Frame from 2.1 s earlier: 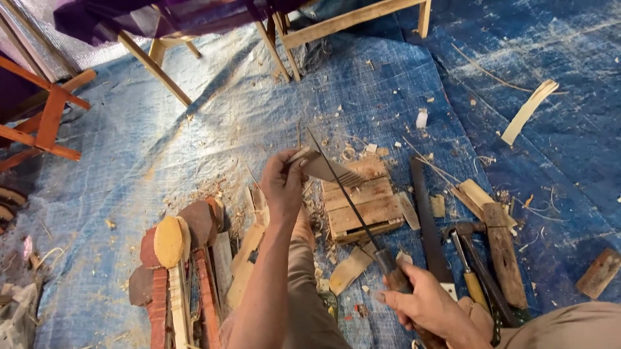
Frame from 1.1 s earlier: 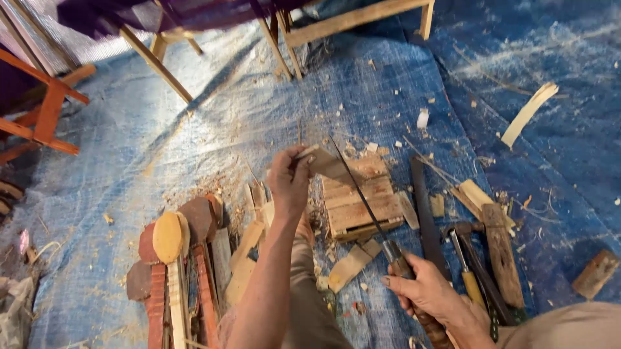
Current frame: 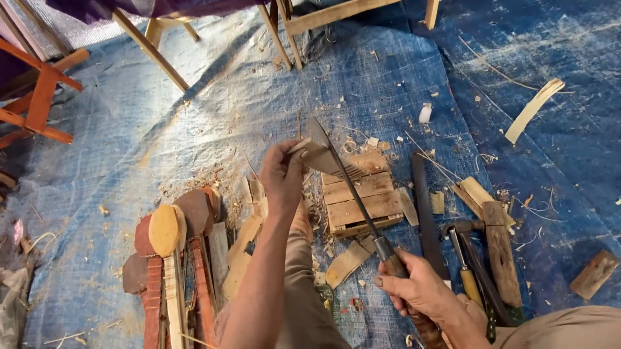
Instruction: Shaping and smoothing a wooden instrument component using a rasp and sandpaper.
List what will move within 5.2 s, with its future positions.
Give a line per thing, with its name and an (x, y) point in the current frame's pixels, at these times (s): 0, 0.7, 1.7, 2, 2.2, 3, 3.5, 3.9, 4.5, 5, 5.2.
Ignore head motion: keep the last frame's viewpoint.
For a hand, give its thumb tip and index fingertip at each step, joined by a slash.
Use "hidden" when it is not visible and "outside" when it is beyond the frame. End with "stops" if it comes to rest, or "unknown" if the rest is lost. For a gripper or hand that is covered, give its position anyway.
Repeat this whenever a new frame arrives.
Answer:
long blade tool with wrapped handle: (386, 252) (386, 249) (389, 263) (390, 265) (390, 259) (394, 260) (392, 257) (392, 253) (385, 251) (392, 248) (386, 249)
left hand: (300, 157)/(299, 146) (299, 154)/(297, 145) (303, 154)/(301, 143) (306, 155)/(304, 143) (311, 155)/(309, 144) (318, 157)/(314, 148) (317, 159)/(315, 146) (313, 157)/(309, 146) stops

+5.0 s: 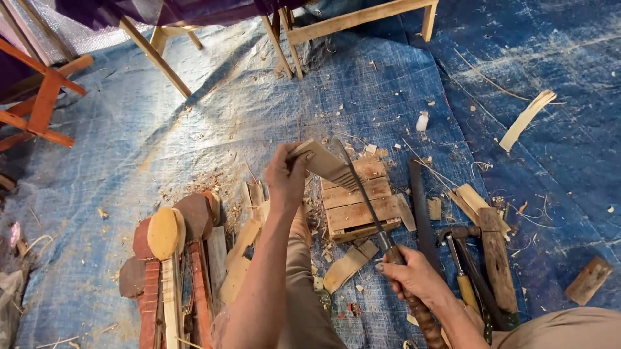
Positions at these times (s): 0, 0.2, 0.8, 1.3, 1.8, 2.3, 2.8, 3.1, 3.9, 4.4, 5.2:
pale wooden fretboard: (326, 165) (324, 160) (330, 168) (329, 163) (299, 171) (339, 182) (331, 166) (337, 153) (346, 150) (343, 150) (309, 143)
long blade tool with wrapped handle: (390, 247) (384, 248) (397, 276) (397, 277) (428, 285) (407, 322) (407, 322) (407, 322) (407, 322) (407, 322) (436, 281)
left hand: (308, 160)/(305, 150) (308, 159)/(305, 148) (313, 161)/(308, 150) (311, 161)/(303, 143) (267, 150)/(266, 150) (262, 148)/(267, 157) (310, 149)/(309, 147) (332, 155)/(333, 146) (350, 163)/(346, 159) (347, 162)/(346, 154) (325, 155)/(320, 147)
right hand: (380, 273)/(385, 273) (378, 279)/(382, 274) (383, 273)/(390, 271) (385, 271)/(391, 270) (430, 282)/(447, 271) (435, 228)/(435, 230) (419, 245)/(415, 233) (409, 259)/(400, 246) (418, 255)/(415, 242) (417, 259)/(413, 246) (433, 286)/(441, 258)

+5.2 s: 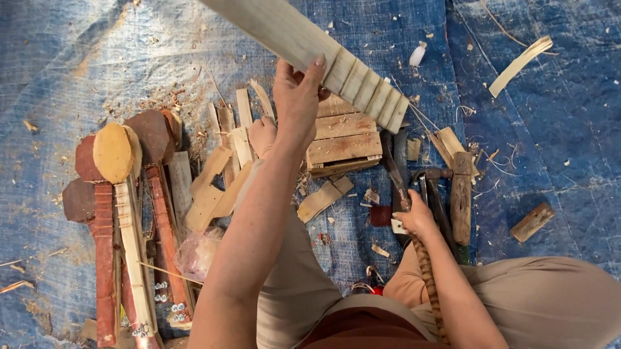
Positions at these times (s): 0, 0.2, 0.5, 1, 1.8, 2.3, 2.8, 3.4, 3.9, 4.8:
pale wooden fretboard: (301, 44) (296, 56) (302, 52) (298, 48) (310, 73) (311, 73) (288, 72) (288, 75) (284, 83) (278, 87)
long blade tool with wrapped handle: (409, 211) (411, 202) (409, 195) stops
dark red sandpaper with pale backing: (380, 215) (380, 215) (380, 215) (380, 215) (380, 215) (367, 211) (354, 208) (491, 113) (501, 107) (478, 115)
left hand: (320, 62)/(313, 53) (315, 63)/(312, 62) (319, 65)/(320, 66) (319, 63)/(317, 62) (323, 77)/(331, 79) (324, 79)/(329, 84) (300, 70)/(302, 71) (306, 68)/(305, 48) (291, 74)/(293, 53) (286, 77)/(293, 58)
right hand: (399, 217)/(410, 192) (401, 210)/(414, 186) (374, 202)/(372, 209) (371, 207)/(373, 209) (378, 220)/(374, 211) (377, 214)/(379, 207) (361, 205)/(363, 202) (457, 128)/(463, 111) (436, 132)/(426, 112) (428, 138)/(422, 126)

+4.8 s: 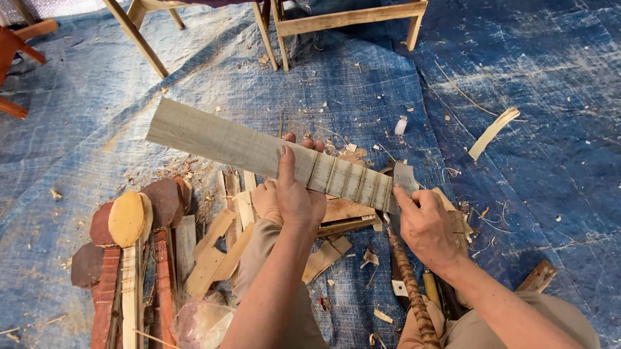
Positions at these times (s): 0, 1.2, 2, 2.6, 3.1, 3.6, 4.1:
pale wooden fretboard: (276, 158) (267, 159) (287, 162) (277, 159) (286, 161) (277, 162) (291, 161)
dark red sandpaper with pale backing: (405, 180) (425, 182) (409, 186) (434, 172) (401, 195) (425, 180) (402, 193)
left hand: (282, 151)/(288, 137) (278, 153)/(283, 138) (294, 158)/(306, 142) (288, 155)/(296, 139) (295, 161)/(305, 144) (284, 158)/(295, 142) (303, 163)/(320, 147)
right hand: (406, 198)/(399, 188) (439, 197)/(434, 182) (406, 203)/(396, 190) (435, 200)/(426, 181) (395, 219)/(388, 201) (424, 211)/(419, 193) (394, 214)/(385, 201)

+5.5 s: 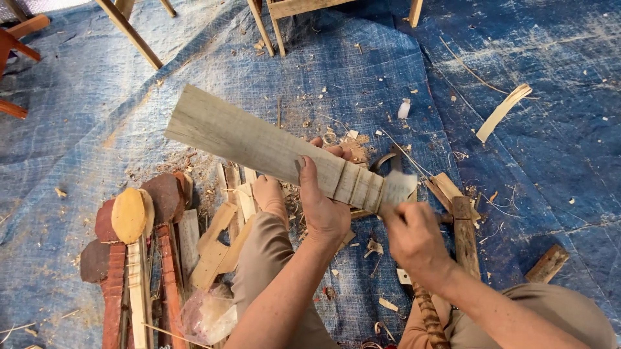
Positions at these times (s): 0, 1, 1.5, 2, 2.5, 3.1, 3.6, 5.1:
pale wooden fretboard: (289, 157) (303, 162) (300, 159) (312, 161) (317, 166) (333, 170) (336, 169) (376, 201)
dark red sandpaper with pale backing: (398, 190) (406, 178) (391, 197) (405, 179) (381, 214) (392, 203) (404, 205) (377, 169)
left hand: (305, 159)/(314, 139) (313, 164)/(332, 145) (315, 162)/(330, 143) (331, 165)/(343, 148) (334, 169)/(347, 153) (352, 178)/(363, 160) (330, 164)/(364, 162) (361, 177)/(384, 184)
right hand: (384, 213)/(384, 207) (392, 200)/(391, 196) (380, 218)/(379, 214) (401, 206)/(393, 191) (378, 243)/(375, 234) (383, 229)/(379, 215) (416, 222)/(409, 203) (398, 178)/(402, 168)

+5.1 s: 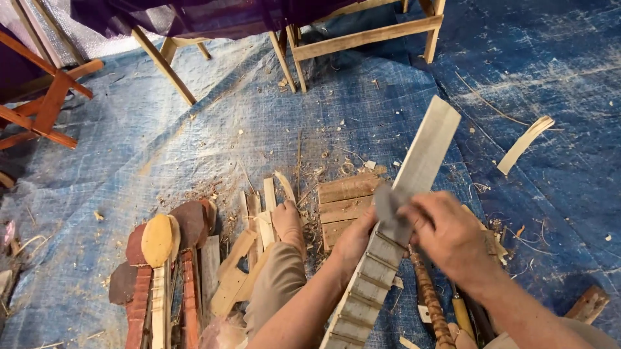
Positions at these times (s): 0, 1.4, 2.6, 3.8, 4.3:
pale wooden fretboard: (388, 235) (380, 242) (381, 237) (382, 248) (374, 242)
dark red sandpaper with pale backing: (387, 204) (401, 193) (421, 173) (495, 137) (408, 193)
left hand: (372, 211)/(396, 217) (377, 210)/(387, 213) (375, 197)/(402, 215) (375, 204)/(412, 221) (364, 206)/(379, 211)
right hand: (408, 212)/(412, 202) (401, 225)/(393, 204) (435, 196)/(422, 189) (485, 167)/(471, 158) (419, 223)/(403, 211)

